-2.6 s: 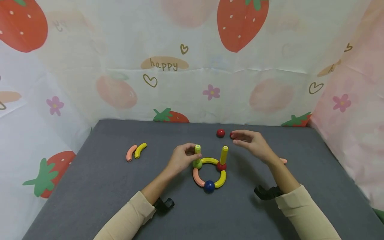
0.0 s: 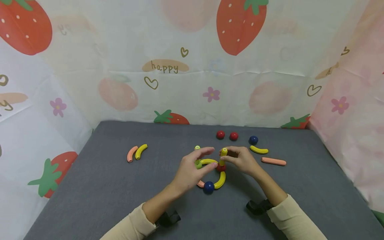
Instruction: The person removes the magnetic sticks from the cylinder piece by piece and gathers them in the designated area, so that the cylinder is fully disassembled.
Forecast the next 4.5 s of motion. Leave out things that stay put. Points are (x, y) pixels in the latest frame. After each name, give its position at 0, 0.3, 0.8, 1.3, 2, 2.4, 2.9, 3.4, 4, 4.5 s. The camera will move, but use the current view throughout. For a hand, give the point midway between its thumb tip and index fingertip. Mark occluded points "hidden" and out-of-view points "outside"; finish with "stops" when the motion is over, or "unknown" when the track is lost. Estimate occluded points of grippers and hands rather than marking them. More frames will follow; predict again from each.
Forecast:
yellow straight magnetic stick: (223, 157) (224, 157) (224, 158) (225, 158) (224, 157) (226, 156) (228, 155) (237, 152) (256, 152) (268, 163)
left hand: (211, 154) (217, 163) (220, 166) (218, 166) (217, 167) (217, 167) (217, 166) (219, 167) stops
right hand: (216, 153) (217, 153) (216, 153) (218, 153) (217, 153) (219, 150) (221, 148) (229, 145) (248, 153) (257, 162)

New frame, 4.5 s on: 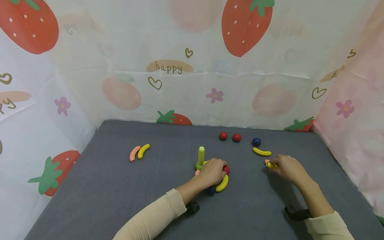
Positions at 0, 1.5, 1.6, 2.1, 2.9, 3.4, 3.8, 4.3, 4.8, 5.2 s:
yellow straight magnetic stick: (271, 165) hidden hidden (283, 175) stops
light green straight magnetic stick: (201, 156) (201, 156) (201, 156) (201, 156) (201, 156) (201, 156) (203, 156) (203, 155) (205, 154) (210, 151)
left hand: (222, 165) (223, 164) (222, 165) (204, 169) (198, 160) (200, 162) stops
right hand: (260, 165) (258, 163) (256, 162) (236, 154) (200, 151) (196, 152) (197, 152) (197, 151) (199, 147) (204, 146)

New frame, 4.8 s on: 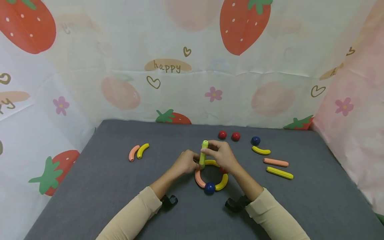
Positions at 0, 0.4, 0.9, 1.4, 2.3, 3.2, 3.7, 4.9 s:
light green straight magnetic stick: (203, 153) (208, 150) (243, 142) (271, 145) (280, 156) (286, 157) stops
left hand: (200, 162) (200, 161) (200, 161) (200, 161) (200, 161) (200, 163) (199, 164) (210, 160)
right hand: (198, 147) (203, 145) (234, 139) (261, 145) (269, 153) (244, 149) (216, 163) (217, 165)

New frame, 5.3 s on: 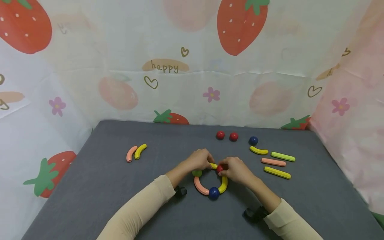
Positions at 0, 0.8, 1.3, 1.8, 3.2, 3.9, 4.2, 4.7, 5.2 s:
yellow curved magnetic stick: (211, 166) (206, 164) (204, 166) (204, 165) (200, 166) (197, 169) (196, 170) (197, 169) (194, 162)
green magnetic ball: (197, 172) (200, 176) (200, 178) (200, 178) (199, 179) (198, 183) stops
pink curved magnetic stick: (200, 187) (205, 191) (206, 193) (208, 197) stops
blue magnetic ball: (214, 193) (220, 196) (222, 196) stops
yellow curved magnetic stick: (224, 185) (228, 185) (228, 186) (229, 179) stops
left hand: (210, 163) (208, 160) (205, 161) (204, 161) (201, 161) (197, 163) (196, 164) (197, 164) (194, 154)
right hand: (214, 166) (215, 166) (215, 166) (215, 166) (198, 176) (195, 179) stops

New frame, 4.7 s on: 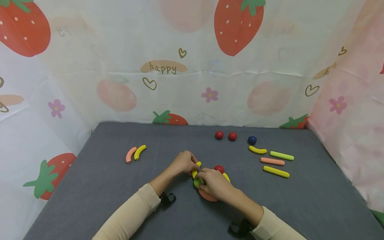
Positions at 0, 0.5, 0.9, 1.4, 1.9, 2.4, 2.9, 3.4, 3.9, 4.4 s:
yellow curved magnetic stick: (196, 169) (193, 162) (179, 157) (156, 152) (146, 153) stops
left hand: (196, 164) (193, 155) (180, 151) (158, 146) (148, 148) (147, 147) (163, 150) (188, 167) (201, 181) (200, 181)
right hand: (194, 179) (194, 181) (194, 181) (195, 181) (195, 181) (198, 179) (209, 182) (212, 188) (213, 194) (215, 196)

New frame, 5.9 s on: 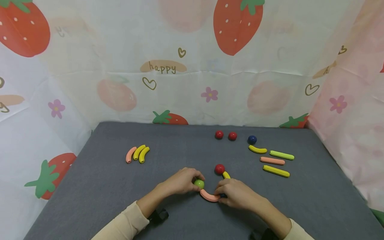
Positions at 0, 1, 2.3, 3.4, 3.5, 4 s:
green magnetic ball: (199, 185) (196, 166) (209, 139) stops
pink curved magnetic stick: (209, 197) (208, 197) (206, 193) (205, 192) stops
left hand: (200, 181) (197, 162) (208, 136) (198, 140) (197, 142) (201, 164)

